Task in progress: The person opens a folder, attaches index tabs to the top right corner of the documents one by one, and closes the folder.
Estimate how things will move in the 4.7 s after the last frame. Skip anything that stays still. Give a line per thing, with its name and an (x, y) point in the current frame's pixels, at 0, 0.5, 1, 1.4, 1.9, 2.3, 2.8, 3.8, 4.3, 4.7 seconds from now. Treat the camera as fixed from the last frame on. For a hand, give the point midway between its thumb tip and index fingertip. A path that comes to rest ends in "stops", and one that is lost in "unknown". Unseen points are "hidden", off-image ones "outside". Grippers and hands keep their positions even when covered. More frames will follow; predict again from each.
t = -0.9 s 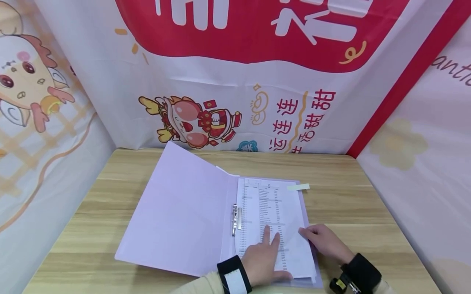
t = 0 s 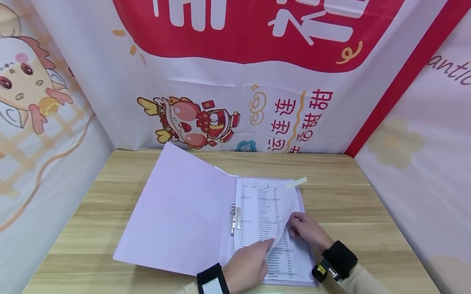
printed sheet of paper: (265, 220) (260, 207) (223, 215) (214, 221) stops
left hand: (267, 251) (250, 246) (217, 244) (192, 242) (194, 248) (194, 252) (200, 250) (244, 251) (251, 260) (251, 261)
right hand: (285, 222) (258, 206) (233, 206) (224, 214) (222, 216) (223, 216) (229, 212) (270, 253) (273, 292) outside

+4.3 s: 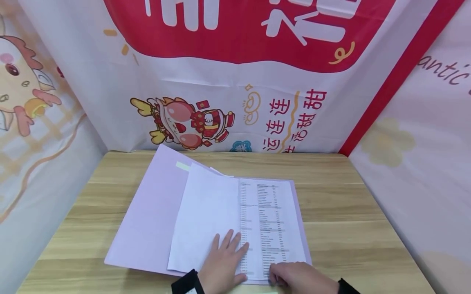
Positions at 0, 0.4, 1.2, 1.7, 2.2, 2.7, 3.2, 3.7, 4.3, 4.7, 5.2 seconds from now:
pale green index tab pad: hidden hidden hidden hidden (266, 281) (267, 249) (264, 239) (262, 237) (261, 237) (261, 235) (254, 235)
left hand: (246, 261) (246, 262) (246, 261) (246, 262) (245, 262) (256, 252) (252, 234) (250, 232) stops
right hand: (268, 292) outside outside outside (274, 284) (275, 255) (271, 242) (267, 237) (267, 235) (268, 235) (264, 233)

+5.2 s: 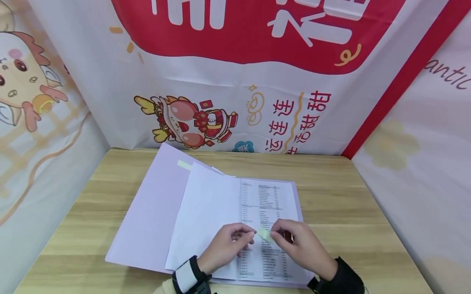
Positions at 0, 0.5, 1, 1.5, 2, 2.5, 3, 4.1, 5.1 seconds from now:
pale green index tab pad: (256, 236) (251, 241) (251, 241) (251, 242) (252, 241) (249, 242) (250, 246) (266, 292) (260, 292)
single pale green index tab: (265, 234) (261, 237) (261, 241) (263, 241) (267, 241) (271, 240) (276, 236) (279, 233) (284, 227)
left hand: (251, 232) (260, 237) (260, 245) (256, 246) (255, 246) (254, 245) (255, 248) outside (265, 283)
right hand: (267, 235) (263, 237) (265, 242) (271, 241) (276, 241) (279, 241) (285, 236) (288, 234) (292, 226)

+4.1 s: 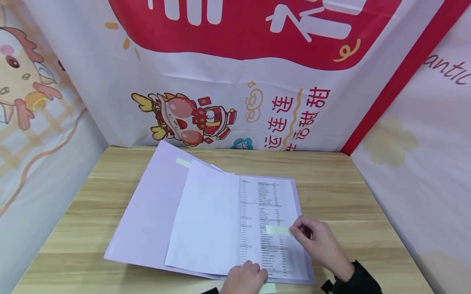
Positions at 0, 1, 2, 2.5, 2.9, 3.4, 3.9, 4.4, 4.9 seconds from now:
single pale green index tab: (278, 230) (283, 224) (297, 185) (293, 183) (292, 184) (293, 186) stops
left hand: (266, 291) (264, 280) (273, 181) (278, 195) stops
right hand: (287, 231) (291, 224) (304, 186) (299, 184) stops

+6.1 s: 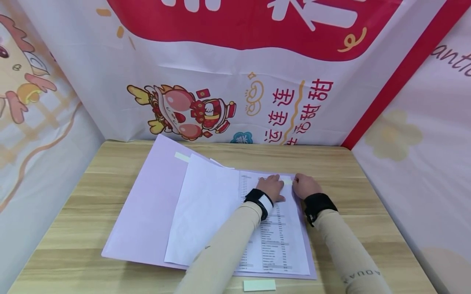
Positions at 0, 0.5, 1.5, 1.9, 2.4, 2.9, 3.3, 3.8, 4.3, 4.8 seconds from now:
left hand: (280, 192) (280, 192) (280, 192) (280, 192) (280, 192) (280, 192) (279, 188) (283, 189) (275, 197) (276, 224)
right hand: (291, 182) (286, 180) (288, 184) (288, 181) (288, 182) (291, 182) (292, 182) (296, 182) (295, 189) (299, 210)

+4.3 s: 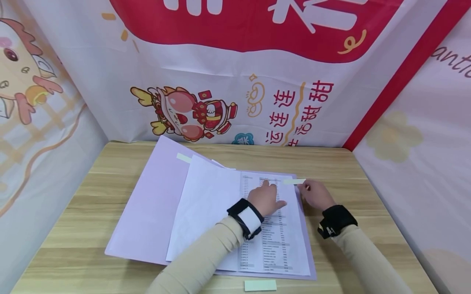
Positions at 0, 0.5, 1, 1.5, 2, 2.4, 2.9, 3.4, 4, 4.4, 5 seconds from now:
printed sheet of paper: (273, 223) (273, 223) (273, 223) (273, 221) (273, 221) (273, 220) (271, 217) (266, 214) (246, 201) (216, 210) (211, 216)
left hand: (276, 198) (276, 224) (271, 239) (271, 241) (271, 240) (274, 241) (276, 248) (267, 240) (235, 235) (202, 231) (191, 236)
right hand: (296, 189) (300, 210) (297, 233) (296, 235) (292, 232) (290, 225) (292, 217) (278, 212) (248, 201) (227, 204) (221, 209)

